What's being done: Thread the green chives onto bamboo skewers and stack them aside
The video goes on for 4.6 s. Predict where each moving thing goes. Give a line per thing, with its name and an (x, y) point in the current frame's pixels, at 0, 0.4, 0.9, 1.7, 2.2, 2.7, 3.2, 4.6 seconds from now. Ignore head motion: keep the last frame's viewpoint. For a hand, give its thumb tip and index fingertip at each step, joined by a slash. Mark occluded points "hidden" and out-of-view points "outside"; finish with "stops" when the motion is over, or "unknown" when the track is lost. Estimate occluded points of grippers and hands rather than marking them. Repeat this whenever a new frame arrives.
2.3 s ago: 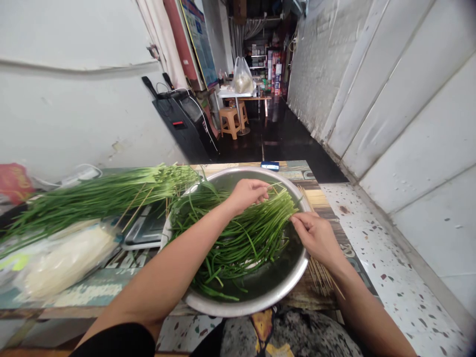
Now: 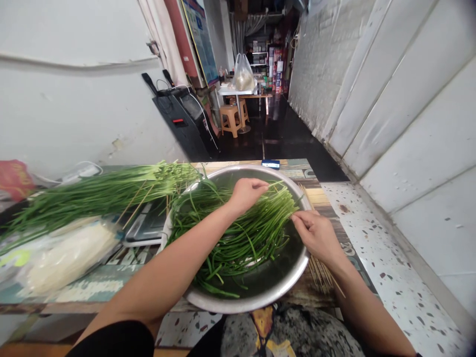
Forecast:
left hand: (268, 189)/(269, 187) (269, 188)/(270, 186) (271, 193)/(275, 190) (256, 198)/(257, 200) (259, 194)/(262, 195) (271, 190)/(273, 187) stops

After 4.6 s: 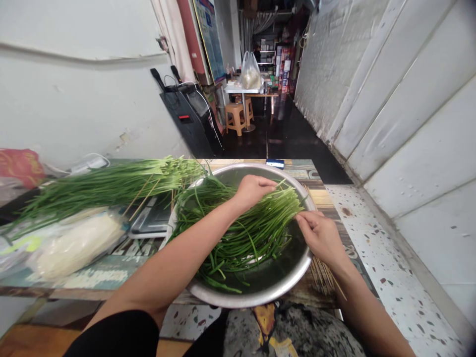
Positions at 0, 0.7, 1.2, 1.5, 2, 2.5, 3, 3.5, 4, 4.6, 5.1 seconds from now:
bamboo skewer threaded with green chives: (265, 224) (269, 204) (276, 130) (303, 12) (255, 189) (264, 222) (266, 221) (265, 214) stops
left hand: (276, 189)/(278, 186) (284, 192)/(287, 185) (251, 205)/(251, 203) (243, 222)/(247, 215) (190, 242)/(201, 231) (257, 188)/(261, 188) (260, 195)/(257, 194) (263, 185)/(265, 182) (274, 176)/(271, 177) stops
right hand: (298, 216)/(296, 227) (301, 190)/(295, 192) (328, 83)/(323, 102) outside (319, 162)/(312, 176) (310, 213)/(304, 217) (309, 216)/(302, 218) (295, 200)/(291, 207) (296, 202)/(290, 209) (296, 204)/(292, 212) (297, 203)/(294, 214)

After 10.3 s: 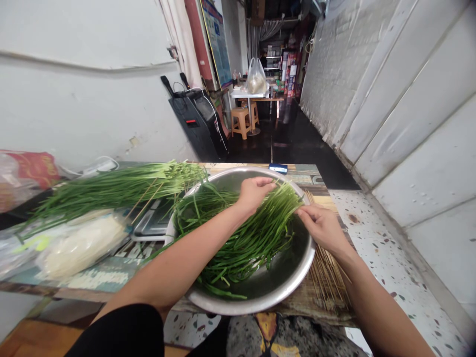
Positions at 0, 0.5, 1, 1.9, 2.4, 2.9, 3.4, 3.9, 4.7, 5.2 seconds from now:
left hand: (277, 186)/(275, 181) (257, 182)/(260, 180) (257, 199)/(257, 202) (261, 201)/(262, 201) (261, 187)/(265, 187) (258, 198)/(259, 200) (256, 193)/(256, 196) (268, 186)/(273, 184) (271, 186)/(278, 184) (273, 189)/(280, 185)

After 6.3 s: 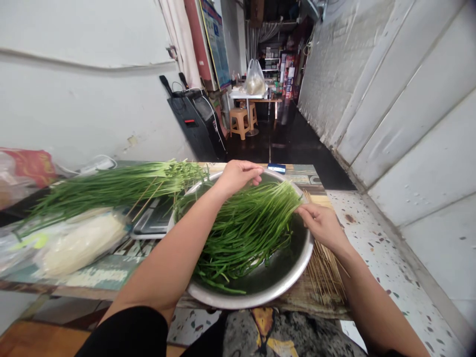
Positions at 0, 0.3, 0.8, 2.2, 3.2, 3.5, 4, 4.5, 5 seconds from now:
bamboo skewer threaded with green chives: (263, 220) (263, 220) (264, 219) (265, 220) (262, 222) (275, 206) (280, 199) (279, 216) (280, 220)
single green chive stalk: hidden (239, 188) (240, 185) (258, 190) (257, 189) (240, 182) (235, 173) (255, 181) (264, 188)
left hand: (263, 171)/(265, 171) (245, 187)/(250, 184) (246, 186)/(249, 185) (273, 185)/(274, 182) (277, 187)/(282, 185) (256, 183)/(255, 189) (249, 171)/(250, 168) (267, 170)/(271, 164) (280, 169)/(278, 172)
right hand: (300, 209)/(296, 217) (300, 209)/(297, 219) (299, 210)/(296, 218) (299, 210)/(296, 219) (299, 207)/(295, 214) (320, 180)/(316, 191) (326, 186)/(316, 195) (320, 216)/(312, 227) (318, 226)/(313, 238)

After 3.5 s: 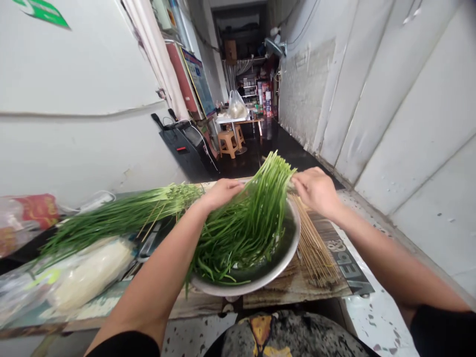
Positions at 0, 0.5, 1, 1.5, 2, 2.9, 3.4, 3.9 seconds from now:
bamboo skewer threaded with green chives: (265, 206) (265, 197) (266, 211) (268, 213) (270, 209) (271, 189) (271, 116) (261, 165)
single green chive stalk: (234, 192) (229, 186) (245, 188) (252, 191) (255, 190) hidden hidden hidden
left hand: (247, 191)/(247, 196) (240, 182)/(241, 180) (253, 177)/(256, 173) (261, 174)/(260, 177) (265, 177)/(267, 178) (262, 188)/(262, 181) (230, 208)/(231, 190) (231, 167)/(273, 172)
right hand: (294, 179)/(295, 188) (295, 181)/(291, 190) (295, 204)/(293, 214) (295, 211)/(295, 223) (301, 208)/(298, 216) (306, 164)/(304, 176) (307, 70)/(312, 83) (289, 94)/(297, 102)

